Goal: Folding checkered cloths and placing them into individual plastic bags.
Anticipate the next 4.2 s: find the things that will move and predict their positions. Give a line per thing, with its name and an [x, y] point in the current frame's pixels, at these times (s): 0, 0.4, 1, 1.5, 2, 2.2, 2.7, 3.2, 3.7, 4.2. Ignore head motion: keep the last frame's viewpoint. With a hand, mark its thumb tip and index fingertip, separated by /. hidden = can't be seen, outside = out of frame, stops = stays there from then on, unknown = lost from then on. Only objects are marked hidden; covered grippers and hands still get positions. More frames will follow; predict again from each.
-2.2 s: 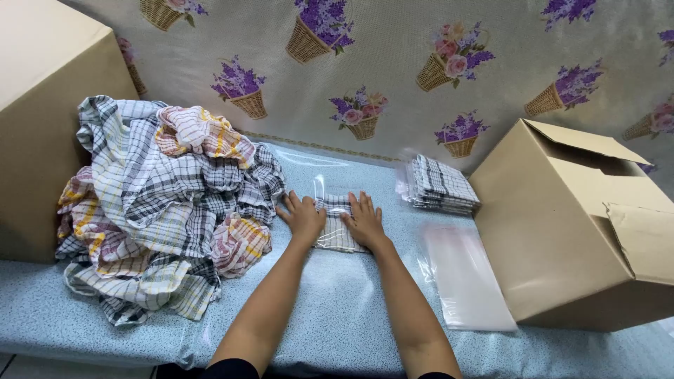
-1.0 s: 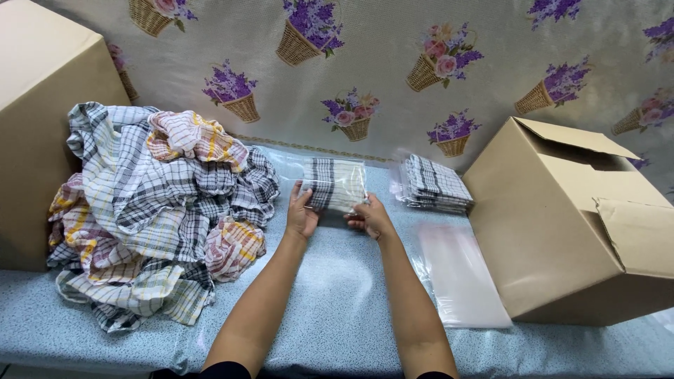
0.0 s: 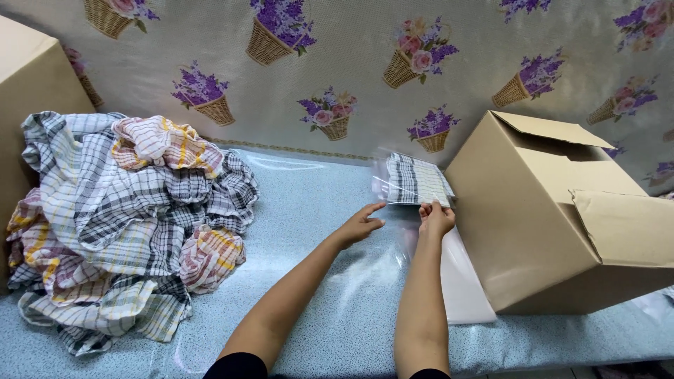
folded checkered cloth in clear plastic bag: [415, 180] [420, 176] [397, 180] stops
black and white checkered cloth: [233, 189] [233, 189] [233, 189] [239, 192] [283, 185] [318, 187] [324, 213] [318, 234] [319, 236] [325, 233]
left hand: [386, 223]/[387, 201] [396, 208]/[385, 185] [304, 208]/[304, 189] [285, 186]/[291, 178] [335, 202]/[328, 177] [258, 210]/[258, 190] [273, 213]/[275, 194] [337, 197]/[340, 189] [346, 229]/[339, 178] [327, 184]/[331, 183]
right hand: [434, 202]/[441, 203] [441, 198]/[451, 203] [381, 184]/[390, 171] [330, 212]/[331, 198] [348, 187]/[344, 183] [383, 175]/[383, 170] [373, 178]/[384, 164] [345, 210]/[346, 178] [356, 181]/[354, 185] [346, 191]/[346, 182]

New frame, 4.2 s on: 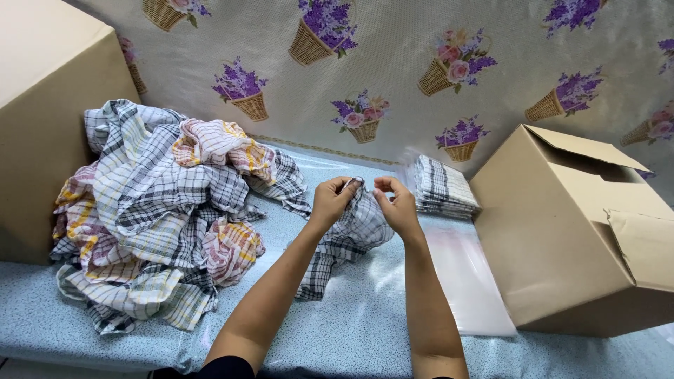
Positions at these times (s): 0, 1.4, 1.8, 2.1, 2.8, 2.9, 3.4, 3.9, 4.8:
black and white checkered cloth: [350, 232] [360, 218] [358, 218] [349, 223] [357, 221] [357, 215] [364, 195] [381, 203] [348, 256]
left hand: [355, 183]/[359, 182] [311, 180]/[305, 174] [311, 176]/[312, 161] [329, 182]/[328, 162] [326, 189]/[331, 186] [316, 184]/[321, 181] [291, 163]/[298, 159] [306, 153]/[308, 154] [355, 193]/[356, 188]
right hand: [374, 191]/[374, 182] [452, 181]/[449, 181] [455, 189]/[451, 183] [413, 188]/[411, 175] [390, 179]/[391, 179] [401, 177]/[402, 176] [447, 175]/[444, 174] [468, 175]/[473, 175] [370, 201]/[365, 183]

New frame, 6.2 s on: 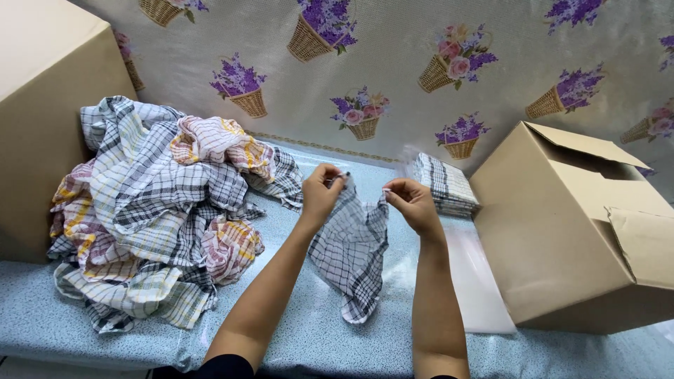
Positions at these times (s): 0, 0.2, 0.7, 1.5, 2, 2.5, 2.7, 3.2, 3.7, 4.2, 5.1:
black and white checkered cloth: [352, 247] [353, 258] [354, 259] [411, 225] [395, 224] [354, 218] [356, 202] [360, 223] [358, 240] [355, 215] [334, 226]
left hand: [344, 180]/[343, 177] [365, 192]/[366, 187] [371, 192]/[375, 183] [406, 250]/[408, 225] [376, 231]/[369, 230] [307, 194]/[297, 194] [309, 183]/[296, 182] [322, 229]/[322, 220] [320, 226]/[318, 221] [315, 205]/[324, 198] [331, 198]/[330, 181]
right hand: [382, 195]/[383, 188] [371, 192]/[373, 187] [380, 184]/[381, 180] [442, 171]/[444, 170] [493, 179]/[495, 181] [437, 196]/[439, 195] [436, 187]/[436, 186] [428, 214]/[428, 211] [433, 225]/[430, 225] [443, 199]/[441, 199] [345, 210]/[346, 183]

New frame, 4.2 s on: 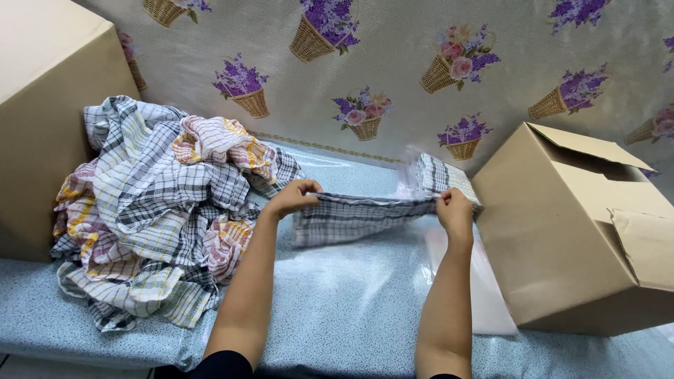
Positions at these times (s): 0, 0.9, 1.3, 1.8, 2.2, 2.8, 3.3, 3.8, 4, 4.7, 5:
black and white checkered cloth: [356, 216] [335, 226] [336, 225] [347, 224] [345, 223] [346, 224] [347, 227] [348, 227] [347, 225] [343, 221] [346, 227]
left hand: [317, 206]/[325, 199] [332, 199]/[331, 182] [333, 194]/[331, 173] [358, 201]/[357, 188] [349, 195]/[350, 191] [356, 204]/[354, 194] [349, 200]/[347, 197] [351, 203]/[353, 197] [347, 197]/[356, 185] [342, 187]/[342, 172] [350, 195]/[359, 177]
right hand: [444, 201]/[442, 200] [346, 211]/[347, 184] [349, 206]/[345, 201] [365, 196]/[360, 188] [365, 194]/[361, 190] [363, 198]/[357, 190] [350, 198]/[351, 197] [357, 198]/[355, 199] [361, 195]/[362, 197] [356, 193]/[356, 193] [358, 192]/[359, 191]

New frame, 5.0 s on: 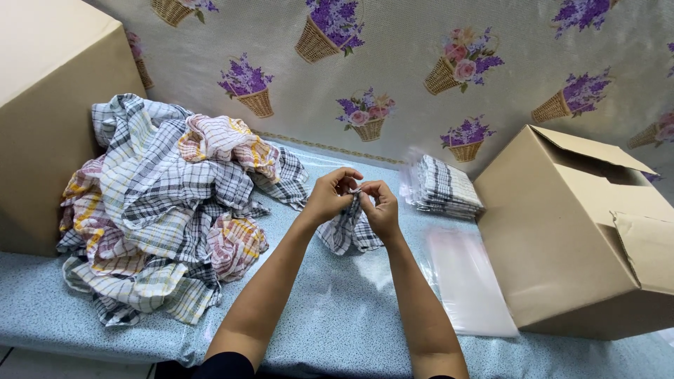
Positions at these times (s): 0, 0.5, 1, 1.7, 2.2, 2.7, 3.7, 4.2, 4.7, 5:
black and white checkered cloth: [349, 226] [346, 225] [348, 224] [326, 203] [331, 180] [338, 202] [327, 191] [327, 192] [327, 188] [349, 190]
left hand: [353, 195]/[361, 177] [357, 191]/[356, 176] [356, 194]/[359, 178] [311, 167]/[325, 157] [282, 160]/[291, 153] [290, 200]/[299, 197] [264, 179]/[269, 174] [263, 180]/[267, 175] [265, 174]/[269, 166] [285, 173]/[289, 162]
right hand: [360, 192]/[362, 191] [362, 190]/[361, 192] [364, 189]/[364, 190] [340, 231]/[336, 206] [408, 192]/[400, 184] [376, 230]/[374, 221] [369, 218]/[370, 217] [376, 213]/[372, 212] [384, 206]/[384, 204] [433, 186]/[430, 181]

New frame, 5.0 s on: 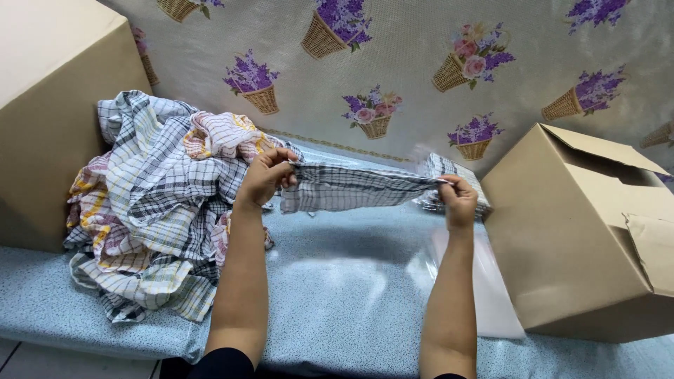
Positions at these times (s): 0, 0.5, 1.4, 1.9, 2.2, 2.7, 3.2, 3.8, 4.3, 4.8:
black and white checkered cloth: [356, 187] [364, 200] [356, 205] [353, 215] [349, 213] [353, 211] [367, 215] [364, 218] [349, 214] [350, 213]
left hand: [291, 171]/[296, 159] [300, 181]/[308, 172] [293, 215]/[304, 213] [337, 195]/[342, 181] [348, 213]/[333, 192] [372, 239]/[372, 218] [364, 225]/[341, 200] [359, 232]/[335, 199] [337, 200]/[328, 186] [341, 212]/[325, 191]
right hand: [442, 184]/[439, 178] [439, 201]/[437, 196] [420, 241]/[417, 235] [357, 195]/[354, 185] [351, 208]/[364, 196] [378, 198]/[378, 186] [355, 214]/[356, 199] [352, 206]/[358, 193] [368, 193]/[364, 184] [372, 207]/[384, 196]

